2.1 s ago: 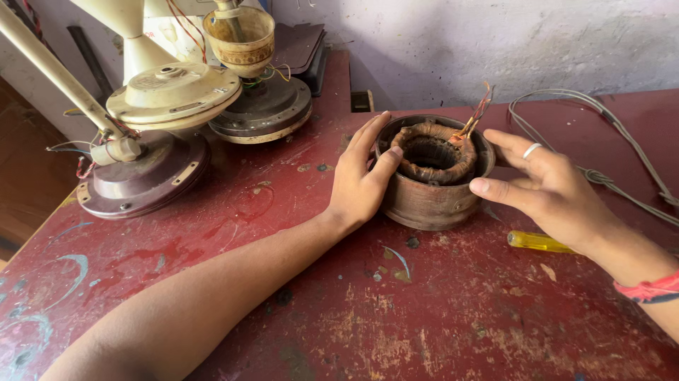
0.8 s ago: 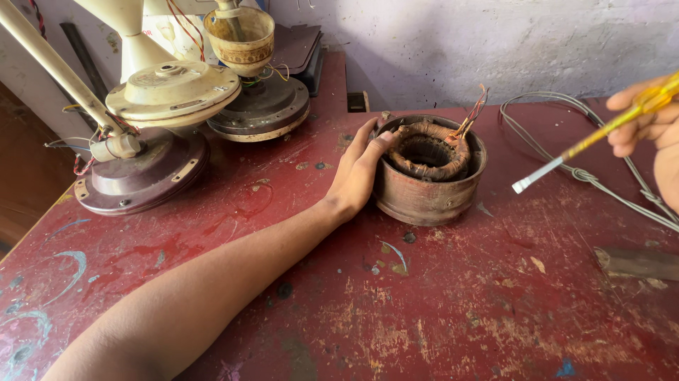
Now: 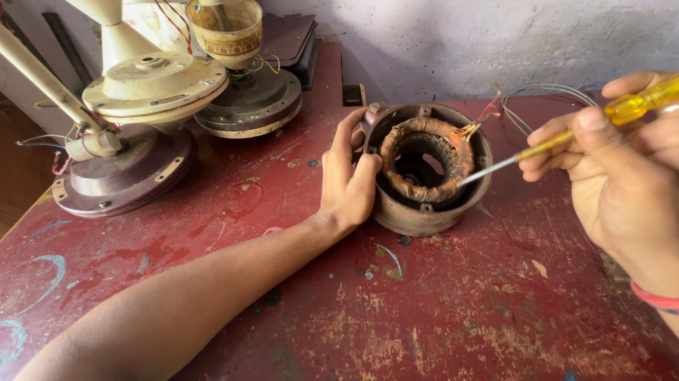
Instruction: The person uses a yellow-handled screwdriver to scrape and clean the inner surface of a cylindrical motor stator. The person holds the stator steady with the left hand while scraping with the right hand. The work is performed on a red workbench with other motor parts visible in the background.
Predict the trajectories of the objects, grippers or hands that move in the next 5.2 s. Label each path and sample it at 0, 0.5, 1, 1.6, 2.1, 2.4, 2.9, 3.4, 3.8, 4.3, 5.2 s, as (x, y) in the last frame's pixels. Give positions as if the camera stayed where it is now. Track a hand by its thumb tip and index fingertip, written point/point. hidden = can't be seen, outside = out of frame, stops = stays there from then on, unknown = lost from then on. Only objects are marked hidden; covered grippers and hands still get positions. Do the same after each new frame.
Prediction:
yellow-handled screwdriver: (605, 117) (579, 139) (556, 149) (561, 162) (525, 183) (520, 191) (522, 196) (514, 192) (503, 205) (514, 198) (495, 201)
left hand: (370, 156)/(367, 107) (377, 169)/(372, 100) (374, 161)/(371, 103) (373, 147)/(380, 112) (374, 141)/(387, 112) (376, 142)/(397, 108) (375, 143)/(393, 110) (376, 143)/(395, 108) (375, 143)/(395, 109) (381, 128)/(397, 108) (371, 113)/(397, 106)
right hand: (602, 116)/(606, 98) (575, 141)/(583, 129) (544, 153)/(546, 154) (539, 167)/(533, 165) (519, 184)/(522, 177) (505, 195)/(509, 195) (497, 198)/(501, 203) (495, 196)/(495, 197) (474, 215)/(480, 207) (515, 215)/(497, 205) (463, 209)/(454, 181)

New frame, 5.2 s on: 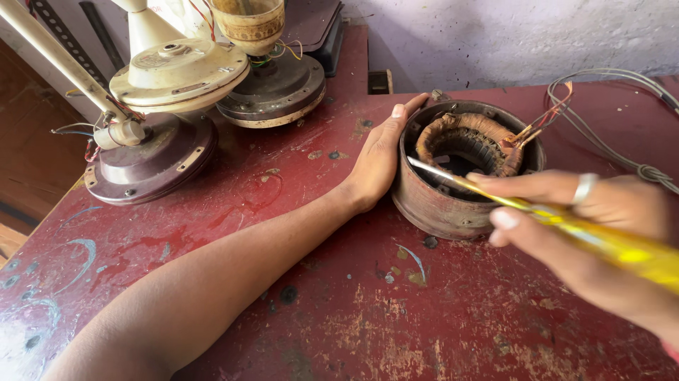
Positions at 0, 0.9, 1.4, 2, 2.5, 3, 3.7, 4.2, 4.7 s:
yellow-handled screwdriver: (546, 215) (512, 204) (528, 220) (484, 237) (478, 239) (479, 240) (467, 238) (465, 251) (464, 248)
left hand: (398, 103)/(427, 95) (407, 108)/(431, 100) (407, 115)/(431, 101) (403, 116)/(426, 102) stops
right hand: (497, 211)/(489, 179) (472, 197)/(465, 185) (481, 192)/(480, 183) (469, 229)/(460, 202) (448, 228)/(440, 195) (448, 230)/(444, 200) (434, 234)/(431, 199) (431, 231)/(424, 199) (427, 230)/(424, 200)

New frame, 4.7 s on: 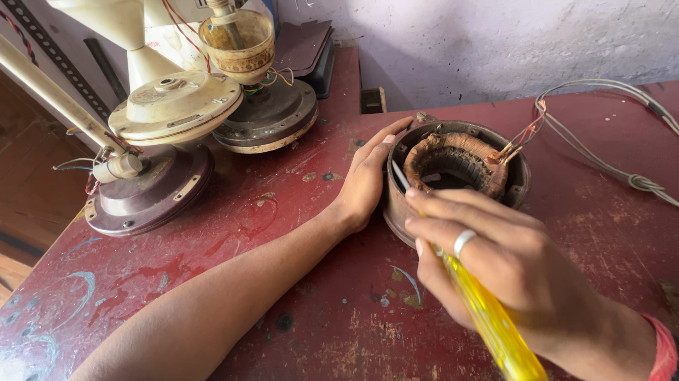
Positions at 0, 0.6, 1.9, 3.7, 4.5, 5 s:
yellow-handled screwdriver: (456, 269) (451, 275) (470, 259) hidden (657, 65) (663, 81)
right hand: (419, 251)/(413, 222) (418, 256)/(416, 230) (437, 243)/(431, 222) unknown

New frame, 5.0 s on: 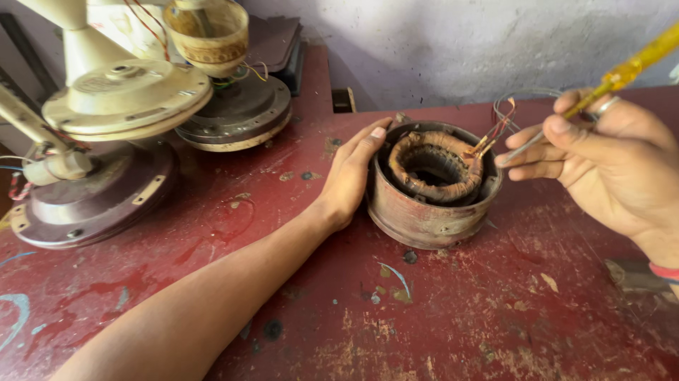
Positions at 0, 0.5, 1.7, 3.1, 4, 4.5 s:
yellow-handled screwdriver: (603, 90) (593, 97) (595, 110) (590, 116) (588, 119) (593, 117)
right hand: (555, 125)/(552, 115) (537, 151)/(550, 117) (536, 158)/(557, 133) (529, 159)/(546, 143) (528, 170)/(554, 148) (526, 163)/(552, 138)

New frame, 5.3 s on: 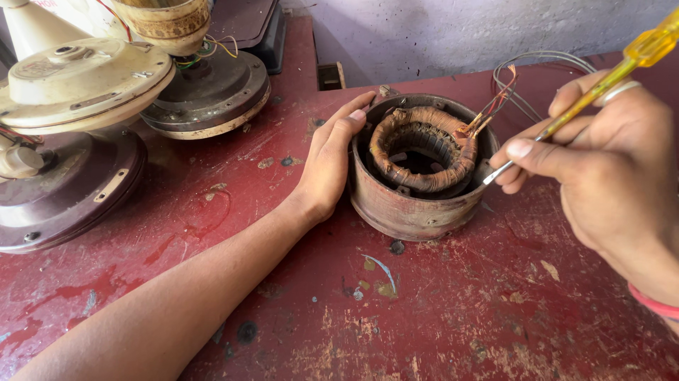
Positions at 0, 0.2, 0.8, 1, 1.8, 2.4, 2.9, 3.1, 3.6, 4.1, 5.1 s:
yellow-handled screwdriver: (603, 86) (600, 94) (593, 98) (588, 105) (587, 123) (584, 124) (582, 122) (588, 112) (583, 115) (580, 109) (601, 127)
left hand: (356, 113)/(374, 96) (357, 114)/(375, 96) (357, 113)/(375, 95) (358, 114)/(375, 95) (358, 113)/(376, 96) (359, 113)/(376, 95) (358, 113)/(375, 96) (358, 114)/(375, 96) (358, 113)/(376, 95) (360, 111)/(377, 95) (373, 138)/(376, 91)
right hand: (518, 147)/(546, 123) (517, 150)/(552, 123) (512, 148)/(549, 118) (509, 151)/(546, 122) (506, 152)/(551, 122) (508, 157)/(545, 134) (503, 155)/(539, 126) (504, 156)/(535, 135) (497, 150)/(529, 125) (509, 163)/(517, 148) (524, 164)/(545, 157)

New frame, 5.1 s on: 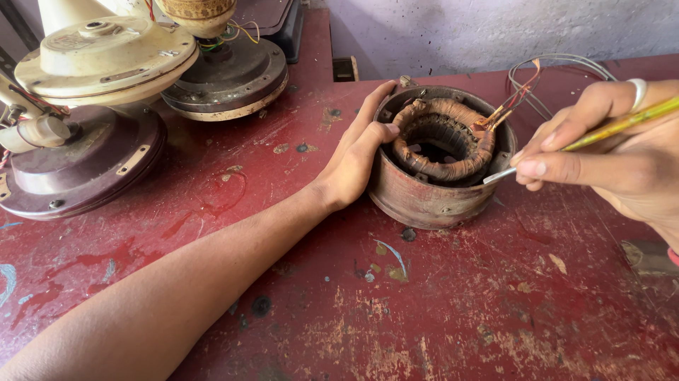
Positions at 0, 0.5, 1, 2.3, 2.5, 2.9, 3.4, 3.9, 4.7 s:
yellow-handled screwdriver: (615, 127) (616, 138) (614, 147) (610, 161) (602, 164) (613, 162) (599, 167) (613, 160) (611, 154)
right hand: (536, 161)/(557, 155) (527, 172)/(555, 170) (521, 180)/(542, 174) (520, 187)/(539, 187) (521, 188)/(542, 184) (519, 190)/(536, 185) (514, 190)/(537, 183) (509, 190)/(529, 186) (527, 184)/(549, 176)

